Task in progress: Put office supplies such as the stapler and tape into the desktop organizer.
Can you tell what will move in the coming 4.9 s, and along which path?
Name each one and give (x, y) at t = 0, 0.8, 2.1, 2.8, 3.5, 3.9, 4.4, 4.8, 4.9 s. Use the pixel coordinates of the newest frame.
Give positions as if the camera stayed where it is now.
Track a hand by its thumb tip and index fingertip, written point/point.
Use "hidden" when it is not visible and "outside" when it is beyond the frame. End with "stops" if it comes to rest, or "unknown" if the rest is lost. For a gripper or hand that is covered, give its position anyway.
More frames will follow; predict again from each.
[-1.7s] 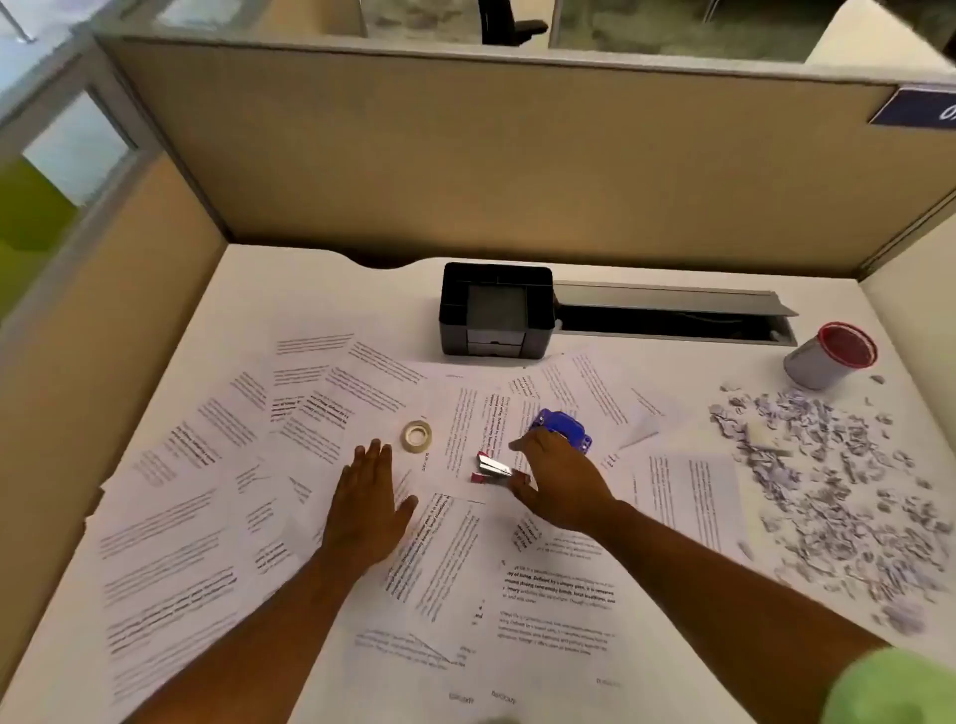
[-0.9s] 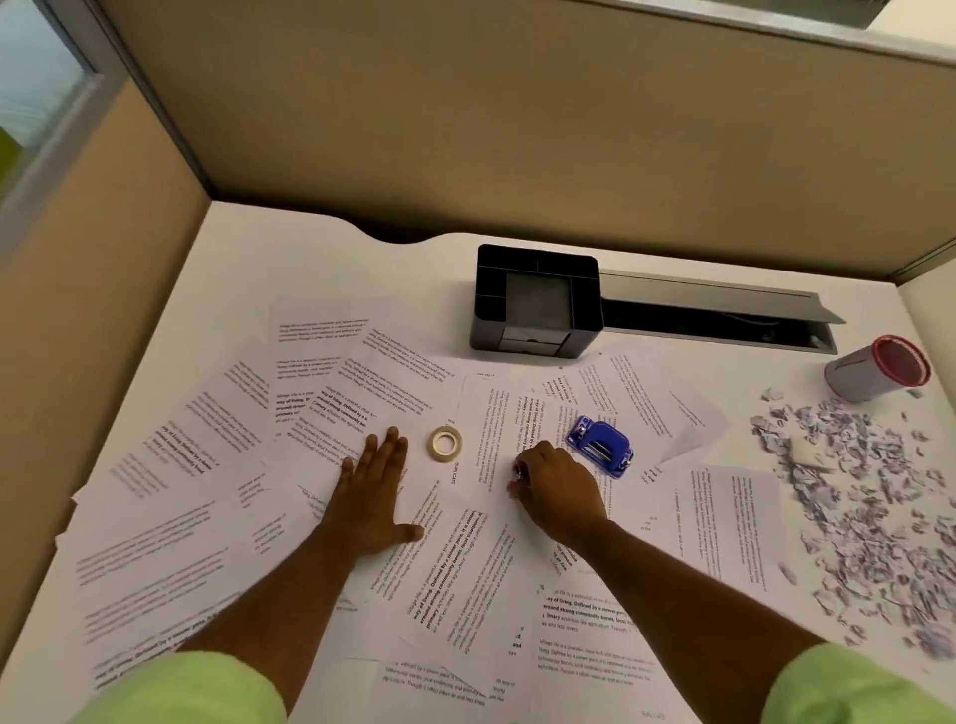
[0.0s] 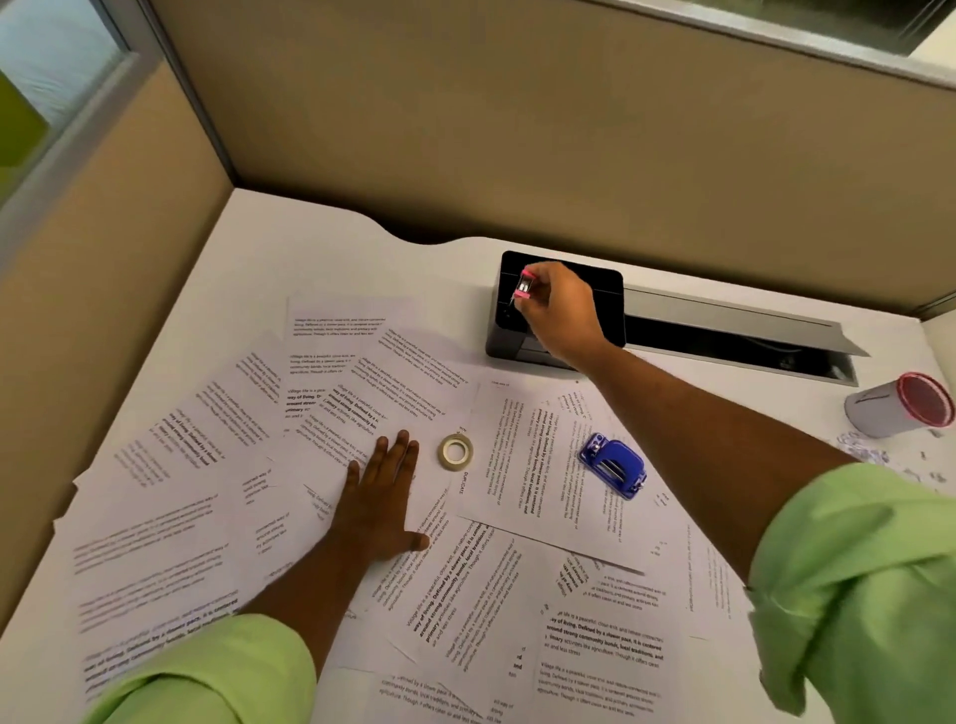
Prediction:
small pink and silver stapler: (524, 285) (511, 317) stops
roll of tape: (456, 451) (456, 451) (530, 358) (546, 318) stops
blue hole punch: (612, 464) (612, 464) (612, 464) (612, 464) (608, 457) (608, 453) (623, 371) (630, 314) (622, 317)
left hand: (436, 538)/(409, 437) (437, 536)/(409, 437) (454, 526)/(439, 429) (455, 527)/(443, 428) (471, 530)/(463, 431) stops
right hand: (517, 300)/(527, 275) (507, 332)/(515, 303) (517, 375)/(539, 333) (542, 331)/(558, 292) (602, 483)/(621, 455) (613, 459)/(625, 456) (640, 362)/(642, 364) (640, 308)/(648, 316) (629, 306)/(643, 314)

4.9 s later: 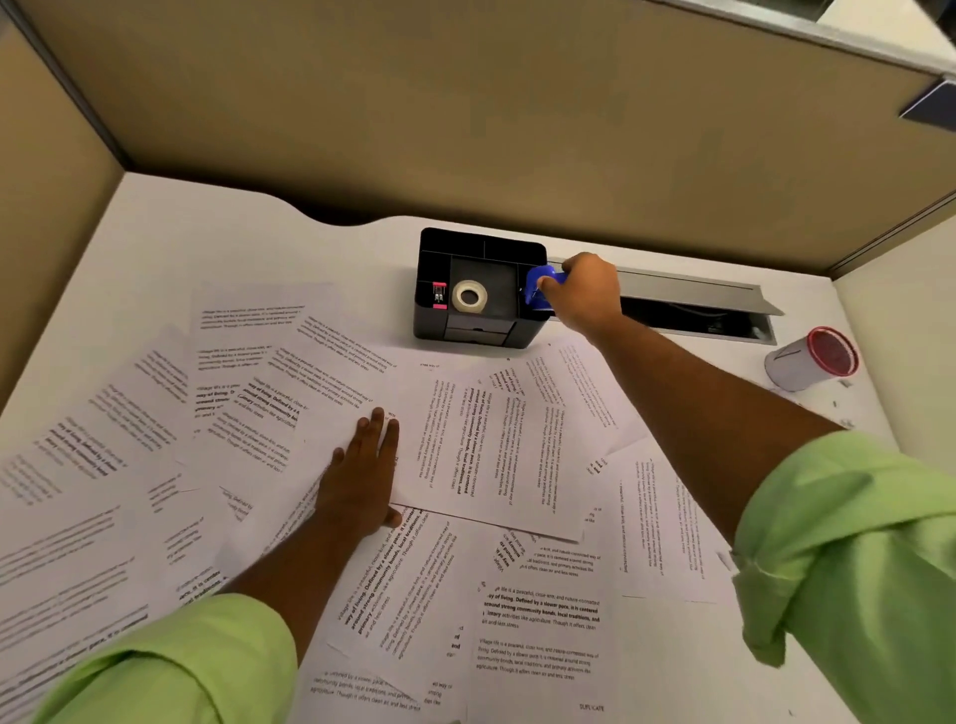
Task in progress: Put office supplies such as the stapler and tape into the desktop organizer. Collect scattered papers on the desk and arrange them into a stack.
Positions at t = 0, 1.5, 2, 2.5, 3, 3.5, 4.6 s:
stack of printed paper sheets: (490, 448) (490, 448) (490, 448) (494, 458) (478, 459) (496, 462) (434, 486)
printed paper sheet: (572, 381) (572, 381) (572, 381) (572, 381) (572, 381) (572, 381) (553, 396)
printed paper sheet: (385, 575) (385, 575) (373, 568) (406, 602) (431, 641) stops
printed paper sheet: (657, 515) (657, 515) (772, 596) (740, 551) (665, 516) stops
left hand: (405, 517)/(390, 416) (405, 512)/(401, 422) (451, 563)/(442, 486) (468, 563)/(450, 503) (455, 570)/(440, 495) (489, 487)/(454, 409) (408, 473)/(398, 449)
right hand: (548, 277)/(564, 284) (568, 414)/(591, 393) (562, 554)/(657, 525) (583, 538)/(638, 504) (563, 479)/(577, 479) (579, 481)/(581, 458) (597, 401)/(616, 401)

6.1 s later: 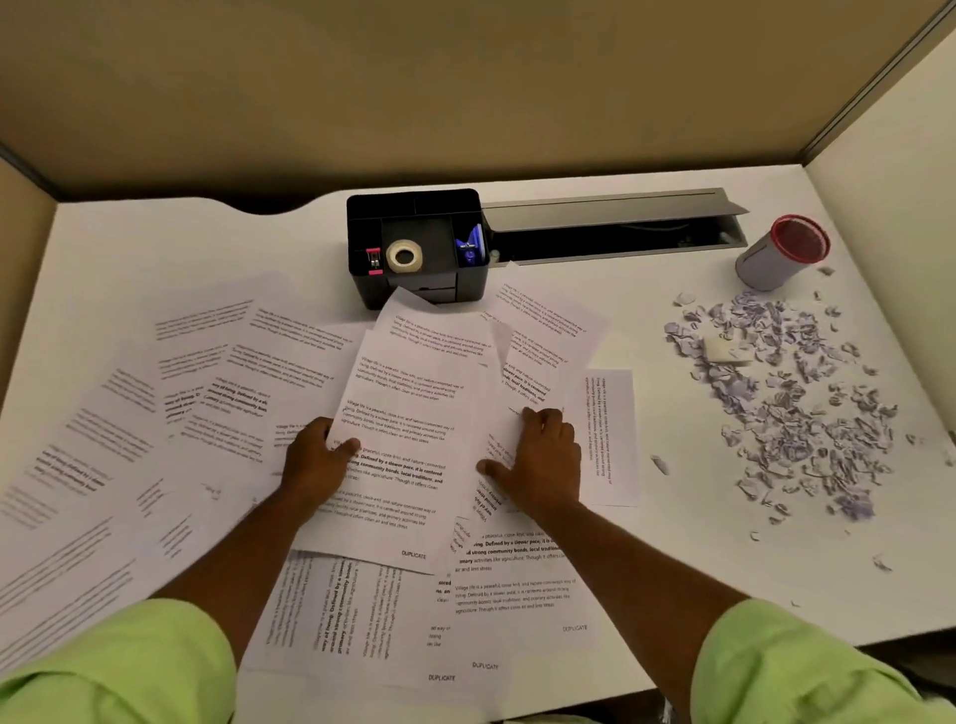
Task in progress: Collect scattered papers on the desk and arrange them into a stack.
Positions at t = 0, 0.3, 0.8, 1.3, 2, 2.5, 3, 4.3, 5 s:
stack of printed paper sheets: (403, 448) (397, 439) (398, 442) (399, 444) (433, 452) (462, 467) (480, 458) (533, 429) (541, 431)
printed paper sheet: (441, 328) (435, 321) (433, 323) (406, 325) (418, 336) (440, 352) (446, 355) hidden hidden
printed paper sheet: (500, 455) (497, 450) (502, 450) (557, 398) (588, 374) (567, 403) hidden hidden hidden
left hand: (357, 439)/(345, 430) (355, 434)/(342, 424) (352, 437)/(341, 425) (353, 444)/(335, 432) (387, 469)/(387, 444) (428, 475)/(427, 453) (439, 470)/(439, 446) (460, 424)/(420, 391) (473, 431)/(462, 409)
right hand: (479, 462)/(528, 417) (488, 455)/(528, 421) (494, 458)/(539, 432) (611, 420)/(618, 415) (584, 459)/(602, 436) (528, 493)/(525, 471) (568, 466)/(550, 459) (580, 431)/(614, 381) (574, 429)/(589, 398)

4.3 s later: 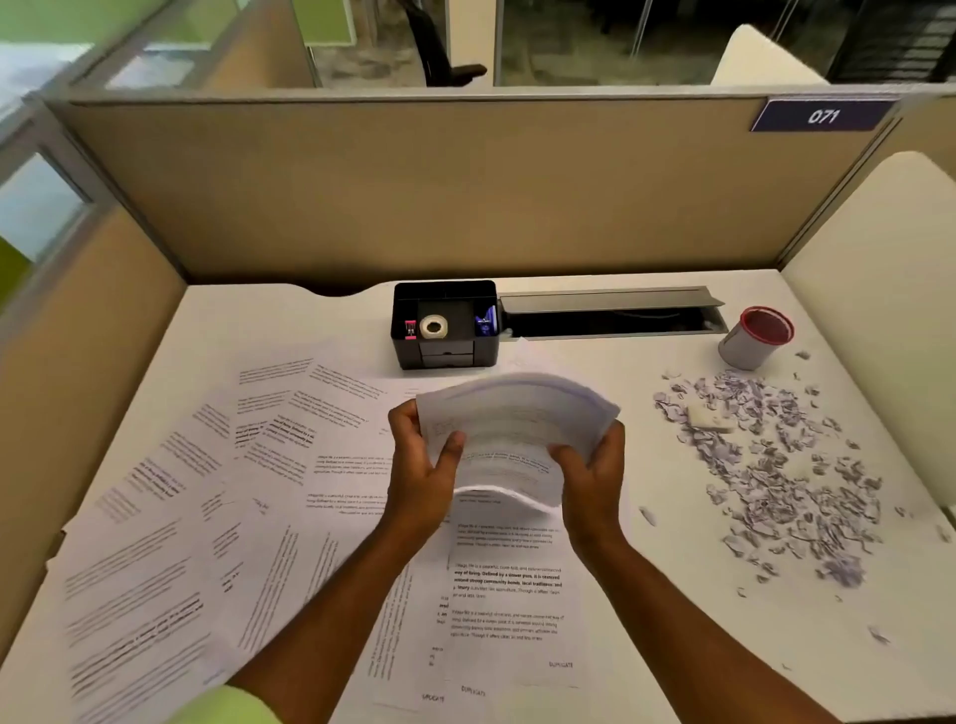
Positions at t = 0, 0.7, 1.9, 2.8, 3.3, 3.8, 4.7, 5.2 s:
stack of printed paper sheets: (512, 440) (523, 450) (518, 444) (522, 500) (517, 533) (523, 546) (541, 530) (521, 533)
printed paper sheet: (336, 590) (336, 590) (336, 590) (337, 611) (319, 606) (325, 595) (336, 543) (339, 546)
left hand: (457, 431)/(430, 404) (468, 441)/(461, 424) (463, 449)/(452, 423) (350, 596)/(311, 566) (329, 593)/(329, 502) (326, 578)/(336, 517) (369, 530)/(411, 465) (343, 538)/(270, 504)
right hand: (549, 444)/(579, 410) (552, 453)/(565, 429) (574, 445)/(566, 435) (560, 511)/(564, 506) (546, 547)/(557, 545) (554, 565)/(558, 564) (578, 551)/(578, 552) (554, 549)/(558, 548)

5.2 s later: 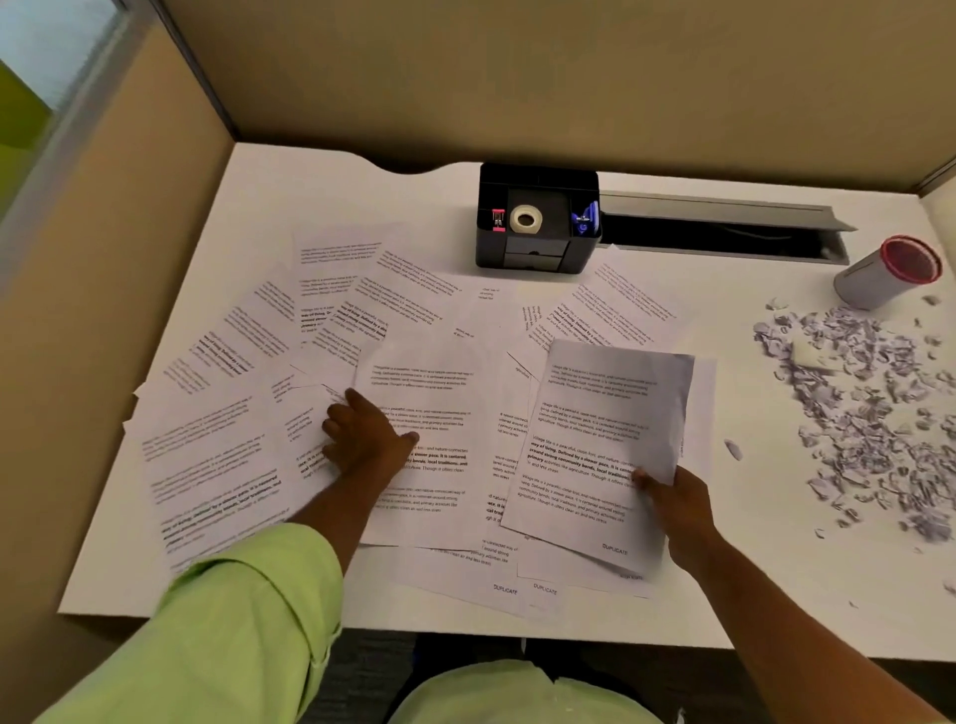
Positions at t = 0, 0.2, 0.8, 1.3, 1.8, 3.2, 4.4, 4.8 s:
stack of printed paper sheets: (600, 452) (593, 458) (586, 460) (586, 462) (583, 463) (585, 464) (584, 401) (528, 385)
printed paper sheet: (423, 443) (422, 443) (428, 445) (429, 454) (429, 450) (435, 454) (495, 415) (521, 393)
left hand: (418, 436)/(345, 394) (414, 438)/(344, 407) (416, 434)/(360, 407) (416, 439)/(380, 392) (419, 435)/(374, 402) (414, 433)/(393, 408) (461, 388)/(446, 366) (480, 377)/(474, 353)
right hand: (637, 472)/(639, 471) (631, 480)/(634, 477) (625, 485)/(630, 482) (624, 482)/(629, 480) (624, 485)/(629, 482) (624, 483)/(628, 478) (586, 423)/(582, 412) (611, 376)/(584, 379)

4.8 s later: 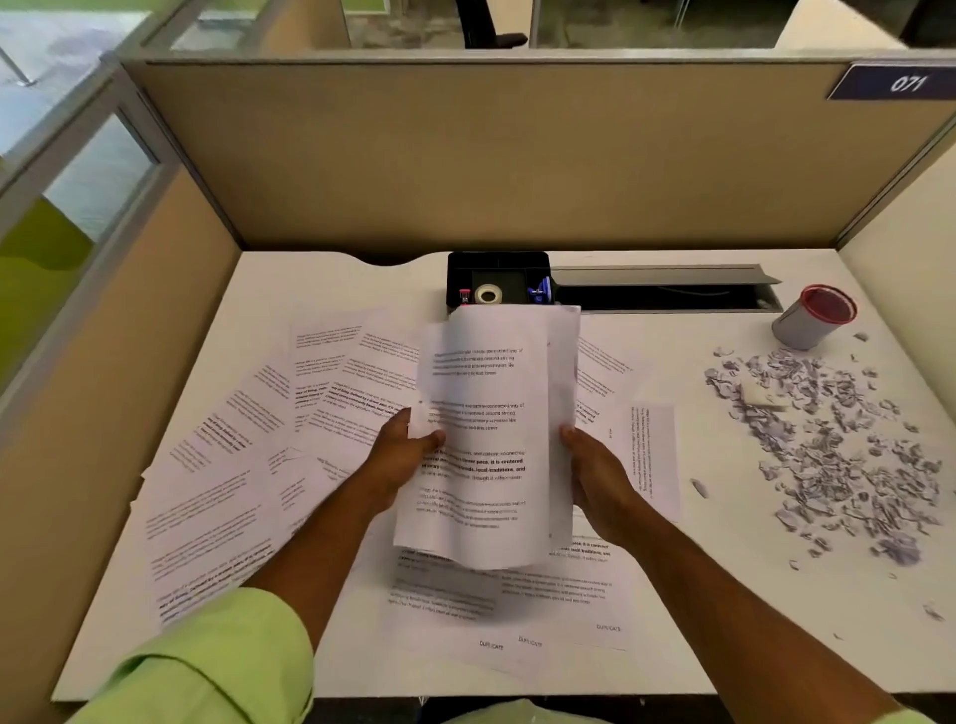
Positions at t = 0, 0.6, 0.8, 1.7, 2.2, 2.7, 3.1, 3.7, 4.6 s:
stack of printed paper sheets: (490, 436) (512, 396) (508, 366) (514, 417) (517, 418) (498, 436) (510, 441) (406, 451) (500, 405)
printed paper sheet: (475, 440) (509, 399) (506, 369) (514, 417) (517, 418) (498, 436) (510, 441) (585, 408) (512, 403)
left hand: (447, 432)/(442, 412) (457, 407)/(436, 382) (462, 393)/(438, 362) (464, 412)/(453, 389) (461, 431)/(456, 404) (432, 419)/(413, 403) (430, 424)/(421, 420) (340, 447)/(329, 440) (444, 422)/(429, 395)
right hand: (558, 422)/(538, 427) (561, 404)/(571, 387) (568, 389)/(571, 378) (566, 418)/(567, 402) (570, 436)/(568, 417) (566, 430)/(559, 419) (567, 440)/(569, 433) (596, 398)/(589, 388) (538, 416)/(560, 391)

